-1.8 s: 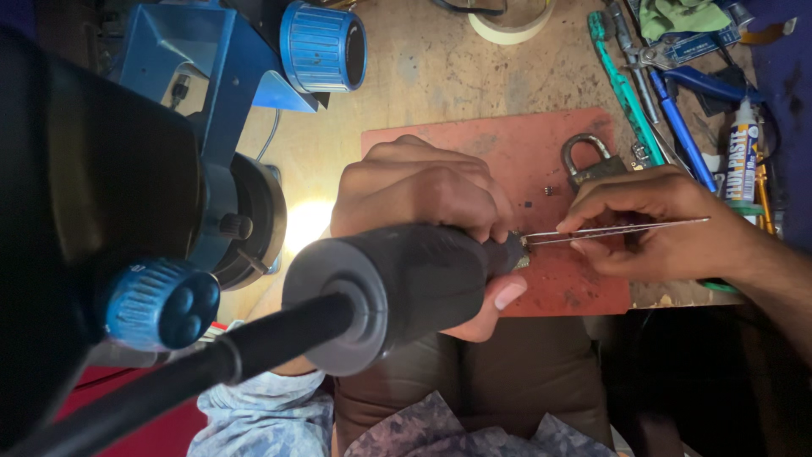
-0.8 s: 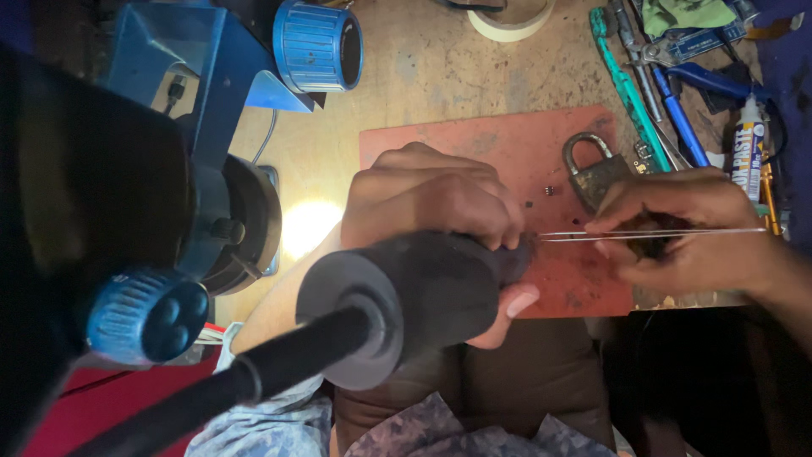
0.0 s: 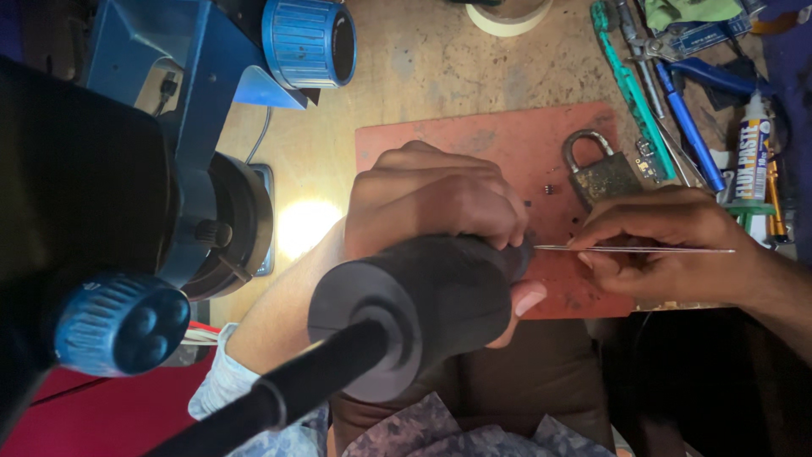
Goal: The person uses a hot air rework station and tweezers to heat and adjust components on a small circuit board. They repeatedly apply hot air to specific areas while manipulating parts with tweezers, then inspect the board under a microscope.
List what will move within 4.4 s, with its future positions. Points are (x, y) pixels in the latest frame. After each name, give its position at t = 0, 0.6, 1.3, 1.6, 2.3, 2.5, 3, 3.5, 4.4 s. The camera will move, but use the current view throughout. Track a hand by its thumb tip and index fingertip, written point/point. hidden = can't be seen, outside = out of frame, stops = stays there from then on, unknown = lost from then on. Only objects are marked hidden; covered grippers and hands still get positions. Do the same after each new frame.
metal tweezers: (634, 249) (633, 249) (632, 248) (641, 245) (685, 207) (674, 216) (658, 175) (655, 179) (628, 228)
right hand: (588, 266)/(582, 243) (586, 267)/(584, 245) (587, 267)/(577, 243) (592, 268)/(588, 239) (630, 195)/(624, 186) (616, 205)/(605, 186) (598, 207)/(607, 175) (606, 204)/(622, 206) (589, 258)/(581, 232)

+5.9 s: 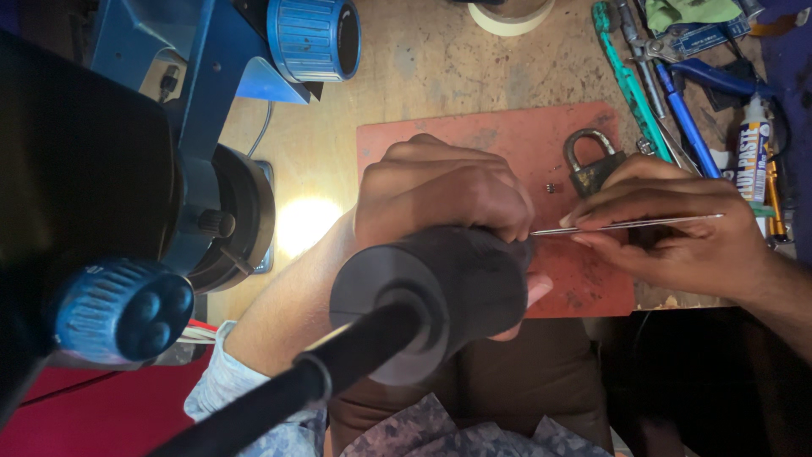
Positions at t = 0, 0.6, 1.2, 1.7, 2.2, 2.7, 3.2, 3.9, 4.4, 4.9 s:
black hot air gun handle: (434, 292) (434, 293) (435, 295) (442, 293) hidden hidden hidden (421, 287) (385, 248) (397, 253)
metal tweezers: (628, 225) (628, 225) (638, 224) (639, 236) (634, 236) (634, 236) (634, 236) (681, 202) (661, 192) (658, 182)
right hand: (586, 252)/(583, 224) (587, 253)/(582, 225) (589, 248)/(590, 226) (593, 262)/(591, 234) (590, 263)/(584, 235) (588, 262)/(585, 234) (586, 261)/(586, 235) (614, 228)/(627, 195) (623, 211)/(613, 172) (624, 214)/(614, 171)

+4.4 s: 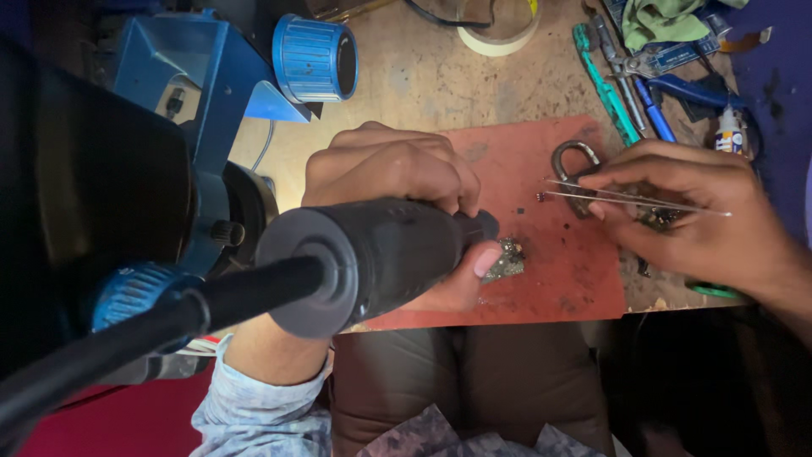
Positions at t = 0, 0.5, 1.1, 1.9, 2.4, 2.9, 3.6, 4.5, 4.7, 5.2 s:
black hot air gun handle: (376, 256) (386, 261) (393, 260) (394, 261) (395, 265) (391, 263) (390, 264) (393, 266) stops
metal tweezers: (637, 201) (634, 191) (623, 190) (593, 224) (617, 216) (598, 240) (601, 236) (599, 246) (594, 234) (582, 228)
tiny metal connector component: (540, 197) (540, 197) (533, 194) (502, 242) (500, 241) (500, 241) (497, 239) hidden hidden hidden
right hand: (603, 220)/(591, 184) (605, 223)/(593, 183) (595, 217)/(585, 179) (572, 254)/(559, 231) (585, 244)/(576, 219) (564, 264)/(558, 247) (570, 259)/(565, 238) (568, 272)/(563, 248) (572, 263)/(569, 219) (568, 258)/(562, 210)

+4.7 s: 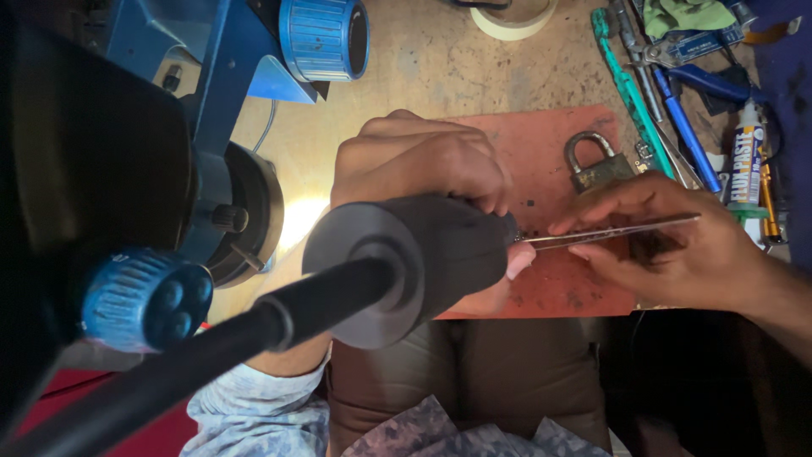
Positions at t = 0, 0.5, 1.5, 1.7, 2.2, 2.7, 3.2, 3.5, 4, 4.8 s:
black hot air gun handle: (414, 260) (418, 262) (413, 263) (412, 263) (413, 260) (395, 247) (355, 291) (347, 311) (384, 329) (388, 327)
metal tweezers: (610, 231) (598, 225) (609, 218) (607, 217) (623, 209) (669, 191) (634, 199) (615, 243) (593, 294) (585, 294)
left hand: (527, 260)/(480, 208) (532, 262)/(483, 210) (527, 258)/(476, 213) (527, 260)/(475, 211) (537, 255)/(483, 210) (505, 257)/(453, 189) (468, 312)/(361, 232) (439, 326)/(346, 227) (486, 323)/(380, 253) (486, 324)/(385, 254)
right hand: (585, 261)/(585, 215) (581, 255)/(578, 206) (592, 246)/(593, 216) (590, 248)/(590, 218) (601, 240)/(604, 206) (613, 214)/(615, 184) (601, 229)/(587, 198) (580, 254)/(571, 227) (564, 293)/(572, 269) (556, 283)/(559, 267)

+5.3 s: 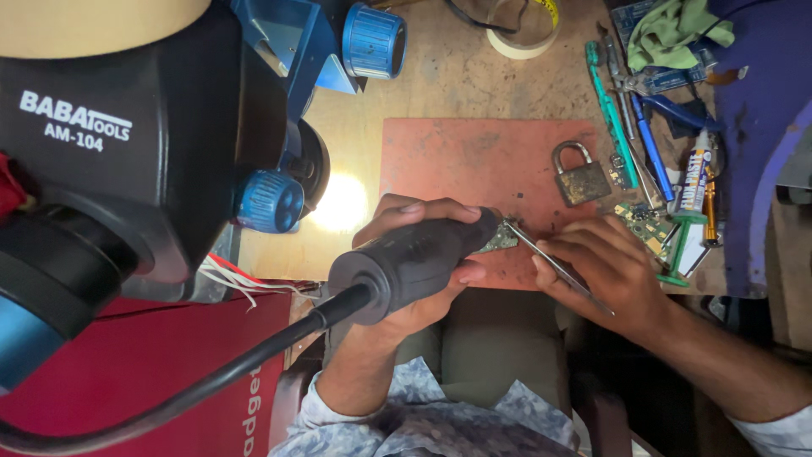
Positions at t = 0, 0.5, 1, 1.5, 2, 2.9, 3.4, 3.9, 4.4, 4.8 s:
black hot air gun handle: (412, 260) (412, 263) (413, 263) (417, 263) (419, 265) (419, 264) (425, 265) stops
metal tweezers: (561, 268) (558, 271) (556, 271) (553, 275) (551, 280) (555, 287) (587, 246) (579, 252) (581, 253) (584, 260)
left hand: (485, 268)/(422, 200) (484, 269)/(418, 205) (485, 271)/(422, 205) (487, 269)/(425, 205) (490, 272)/(429, 208) (491, 271)/(428, 205) (498, 272)/(431, 208) (505, 273)/(435, 213) stops
right hand: (537, 265)/(545, 243) (535, 264)/(544, 246) (536, 266)/(542, 246) (534, 266)/(541, 252) (531, 270)/(541, 258) (535, 275)/(546, 263) (558, 246)/(561, 232) (553, 250)/(554, 234) (553, 251)/(555, 230) (555, 257)/(560, 239)

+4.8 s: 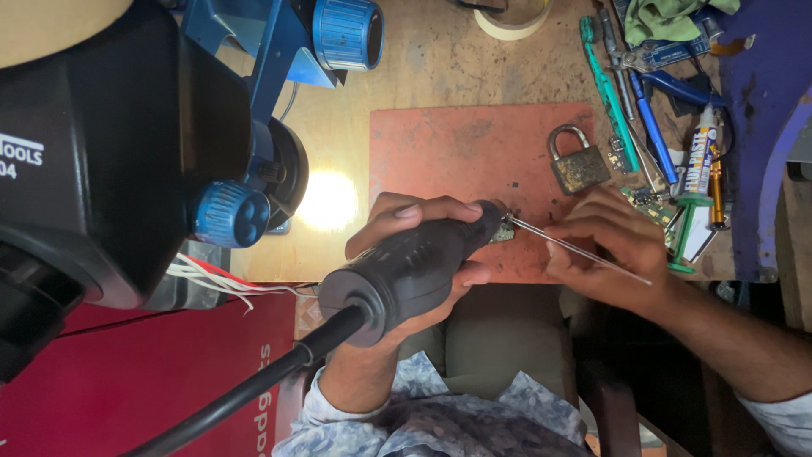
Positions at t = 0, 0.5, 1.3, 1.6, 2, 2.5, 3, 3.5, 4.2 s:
black hot air gun handle: (407, 270) (407, 272) (407, 273) (406, 273) (406, 272) (402, 267) (390, 250) (401, 246) (407, 244)
metal tweezers: (580, 250) (572, 249) (573, 254) (572, 254) (563, 261) (587, 247) (659, 232) (555, 277) (548, 271)
left hand: (490, 271)/(416, 208) (489, 273)/(415, 211) (490, 275)/(415, 210) (491, 273)/(416, 210) (490, 273)/(417, 209) (489, 265)/(414, 202) (480, 252)/(396, 182) (490, 251)/(413, 180) (494, 254)/(428, 178)
right hand: (549, 247)/(553, 229) (545, 243)/(549, 227) (546, 251)/(552, 233) (543, 251)/(550, 232) (536, 257)/(544, 237) (557, 226)/(567, 220) (594, 196)/(617, 175) (537, 262)/(554, 253) (530, 257)/(546, 245)

